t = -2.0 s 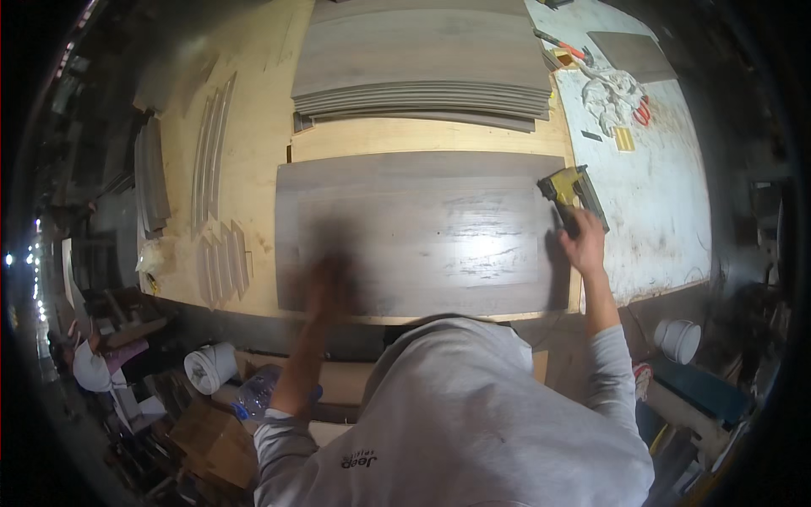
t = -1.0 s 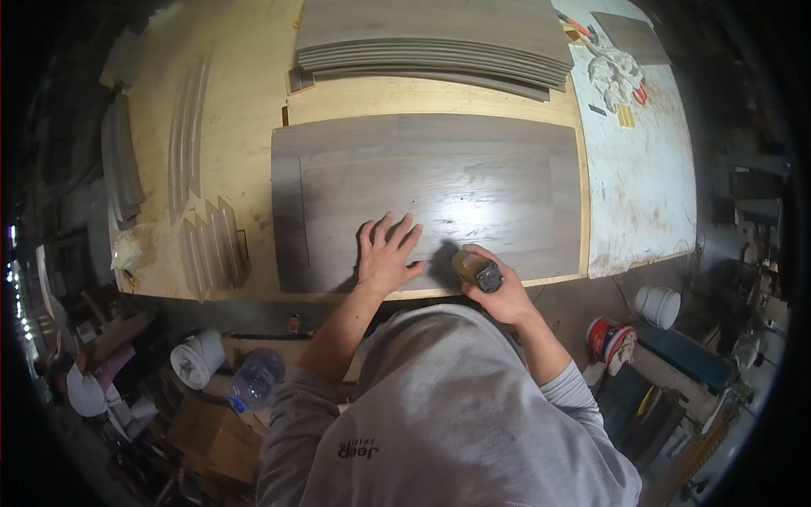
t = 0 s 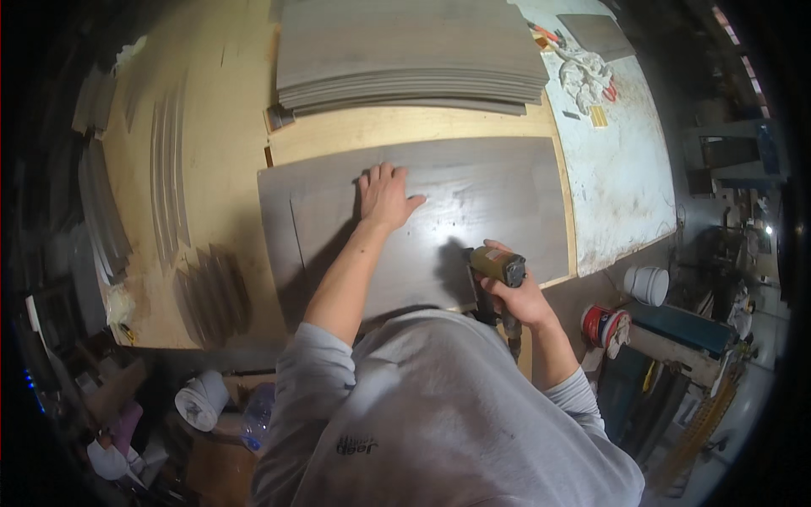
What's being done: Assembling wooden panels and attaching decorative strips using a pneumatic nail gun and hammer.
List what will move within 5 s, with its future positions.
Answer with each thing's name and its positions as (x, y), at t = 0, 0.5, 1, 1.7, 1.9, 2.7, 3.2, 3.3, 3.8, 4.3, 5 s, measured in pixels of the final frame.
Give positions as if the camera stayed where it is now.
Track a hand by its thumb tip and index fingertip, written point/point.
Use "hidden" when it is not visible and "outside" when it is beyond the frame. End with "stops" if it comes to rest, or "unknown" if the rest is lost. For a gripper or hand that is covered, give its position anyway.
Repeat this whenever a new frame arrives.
yellow pneumatic nail gun: (494, 270) (456, 202) (495, 213) (562, 239) (561, 240) (332, 286) (350, 284) (389, 271) (571, 197) (584, 210) (584, 210)
gray wooden panel with trim frame: (416, 232) (421, 247) (420, 239) (431, 243) (432, 241) (390, 265) (390, 265) (390, 265) (426, 236) (421, 235) (424, 273)
left hand: (419, 198)/(402, 171) (416, 217)/(410, 190) (396, 215)/(384, 189) (305, 285)/(299, 287) (310, 284)/(303, 289) (333, 295)/(328, 299) (335, 295)/(330, 302) (333, 295)/(325, 300) (326, 284)/(314, 290) (312, 233)/(298, 243) (282, 336)/(289, 307)
right hand: (485, 283)/(486, 245) (444, 213)/(444, 184) (486, 224)/(486, 190) (560, 231)/(559, 209) (556, 231)/(556, 208) (335, 303)/(324, 269) (350, 298)/(338, 255) (392, 283)/(377, 233) (568, 196)/(582, 169) (518, 195)/(526, 185) (562, 230)/(539, 226)

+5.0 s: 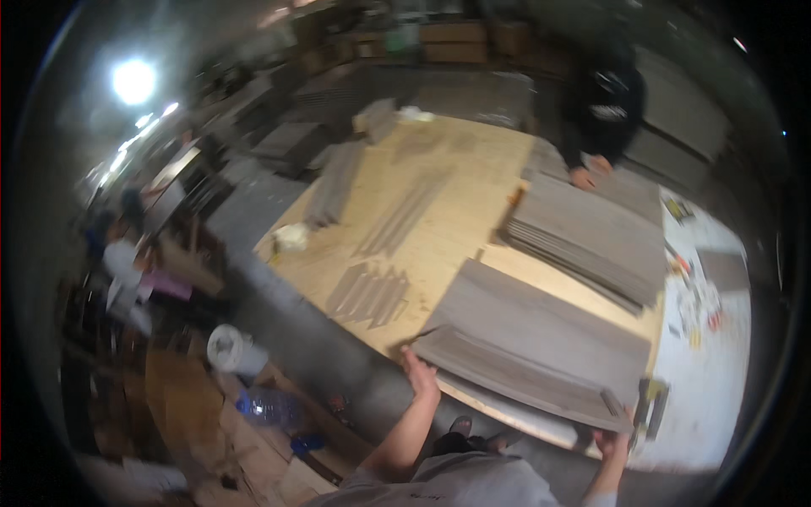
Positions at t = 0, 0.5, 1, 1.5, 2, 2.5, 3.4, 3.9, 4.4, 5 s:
gray wooden panel with trim frame: (517, 380) (557, 410) (663, 452) (688, 418) (701, 393) stops
plain gray wooden panel: (592, 232) (592, 232) (592, 232) (592, 232) (592, 232) (584, 231) (529, 355) (526, 354) (525, 363) (525, 363)
left hand: (401, 347)/(413, 344) (459, 358)/(475, 356) (654, 430)/(645, 432) (629, 447)/(622, 452) (558, 397)/(552, 393) (559, 254)/(561, 229) (486, 383)/(502, 368) (449, 338)/(443, 315) (355, 266)/(357, 249) (380, 268)/(386, 265)
right hand: (626, 405)/(610, 399) (611, 440)/(602, 435) outside (679, 477)/(676, 469) (663, 423)/(674, 419) (577, 396)/(589, 387) (567, 404)/(552, 411) (549, 399)/(545, 399) (495, 377)/(500, 374) (451, 314)/(455, 315)

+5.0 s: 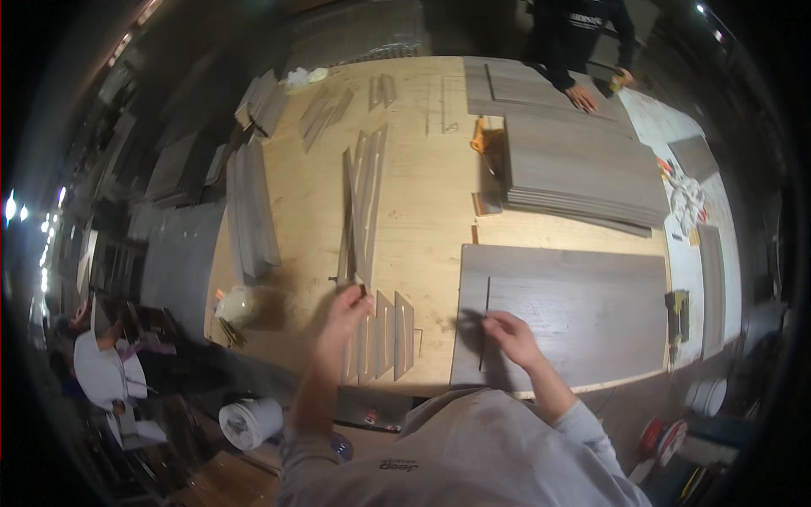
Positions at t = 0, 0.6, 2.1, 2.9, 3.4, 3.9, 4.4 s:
long mitered trim strip: (348, 218) (481, 260) (593, 288) (561, 288) (560, 279) stops
short mitered trim strip: (404, 335) (404, 335) (404, 335) (404, 335) (404, 335) (397, 327) (584, 340)
left hand: (370, 300)/(373, 291) (491, 354)/(496, 332) (541, 300)/(542, 278) (474, 286)/(465, 279) (482, 288)/(471, 274) (425, 311)/(406, 293) (582, 325)/(578, 305)
right hand: (486, 324)/(485, 317) (529, 328)/(541, 298) (635, 288)/(637, 285) (638, 283)/(639, 281) (645, 282)/(649, 276) (585, 339)/(592, 327) (577, 343)/(577, 322)

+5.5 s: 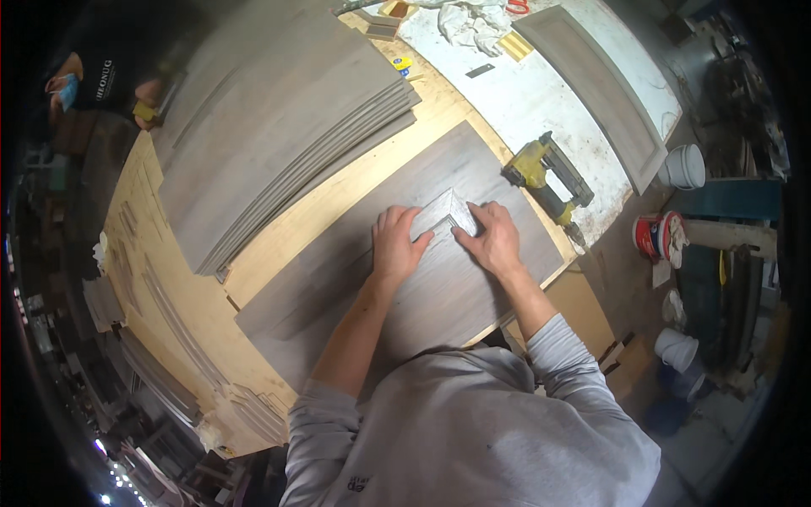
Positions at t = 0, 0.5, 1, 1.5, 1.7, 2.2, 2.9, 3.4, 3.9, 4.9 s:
long mitered trim strip: (367, 253) (364, 250) (348, 266) stops
long mitered trim strip: (165, 336) (165, 336) (165, 336) (177, 340) (177, 342) (185, 368) (294, 391) (362, 375) (424, 355) (413, 339)
left hand: (430, 235)/(418, 209) (428, 234)/(418, 207) (271, 340)/(256, 337) (230, 375)/(215, 372) (229, 375)/(221, 370) (248, 400)/(244, 386) (301, 437)/(285, 418) (360, 370)/(368, 362) (382, 378)/(371, 357) (401, 359)/(394, 341)
right hand: (458, 231)/(469, 207) (457, 230)/(467, 202) (543, 250)/(551, 230) (492, 314)/(502, 293) (476, 327)/(484, 306) (281, 386)/(275, 364) (306, 319)/(308, 281) (431, 332)/(423, 320) (495, 294)/(497, 303) (502, 270)/(503, 286)

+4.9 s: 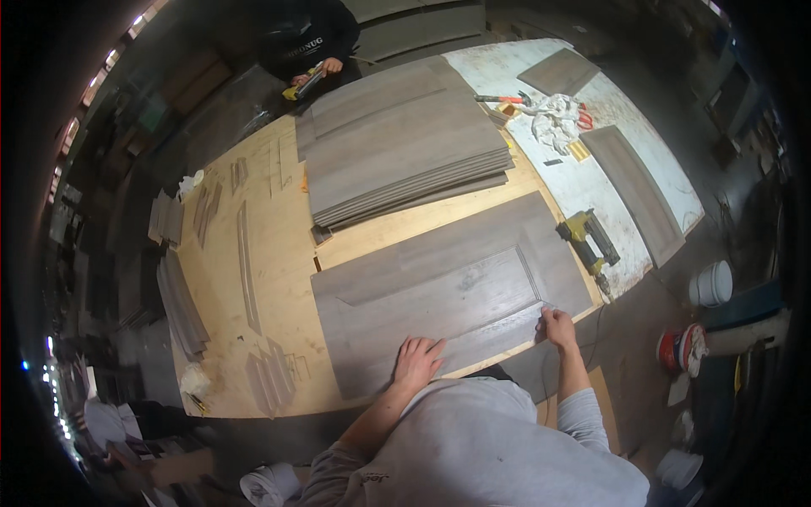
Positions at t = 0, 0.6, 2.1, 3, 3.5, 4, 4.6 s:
short mitered trim strip: (281, 371) (281, 371) (281, 371) (349, 339) (372, 340) (367, 318) (368, 318)
left hand: (441, 361)/(444, 340) (403, 372)/(406, 358) (377, 365)/(376, 353) (324, 351)/(310, 327) (367, 354)/(349, 332) (370, 333)/(351, 328) (372, 330)/(354, 328)
right hand: (544, 307)/(542, 324) (557, 316)/(559, 301) (565, 302)/(563, 290) (343, 363)/(338, 335) (376, 341)/(352, 327) (370, 292)/(358, 274) (370, 293)/(360, 278)

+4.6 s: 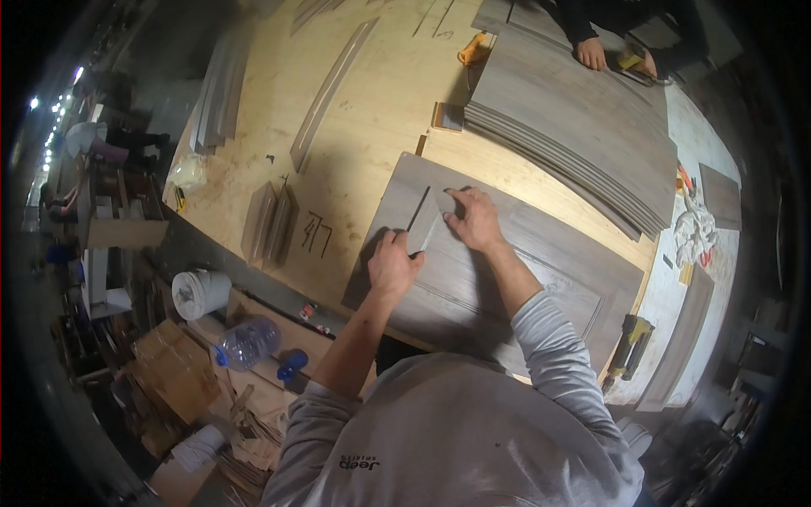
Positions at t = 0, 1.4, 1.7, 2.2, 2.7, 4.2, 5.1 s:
plain gray wooden panel: (501, 274) (501, 274) (501, 274) (496, 286) (483, 310) (526, 349) (533, 356)
long mitered trim strip: (520, 238) (520, 238) (520, 238) (520, 238) (510, 272) (553, 306) (553, 315)
long mitered trim strip: (484, 313) (484, 313) (484, 313) (478, 327) (464, 346) (507, 379) (512, 384)
short mitered trim strip: (590, 324) (590, 324) (590, 324) (590, 324) (569, 356) (570, 368) (578, 381)
short mitered trim strip: (418, 228) (419, 230) (395, 228) (393, 212) (376, 249) (440, 320) (433, 343)
left hand: (422, 256)/(405, 238) (396, 296)/(405, 260) (393, 289)/(388, 254) (384, 264)/(377, 261) (357, 281)/(355, 268) (544, 368)/(557, 371) (526, 380)/(550, 376)
right hand: (448, 217)/(450, 193) (442, 204)/(453, 190) (473, 239)/(485, 219) (564, 364)/(580, 344) (542, 388)/(560, 370) (528, 376)/(537, 385) (623, 339)/(632, 331)

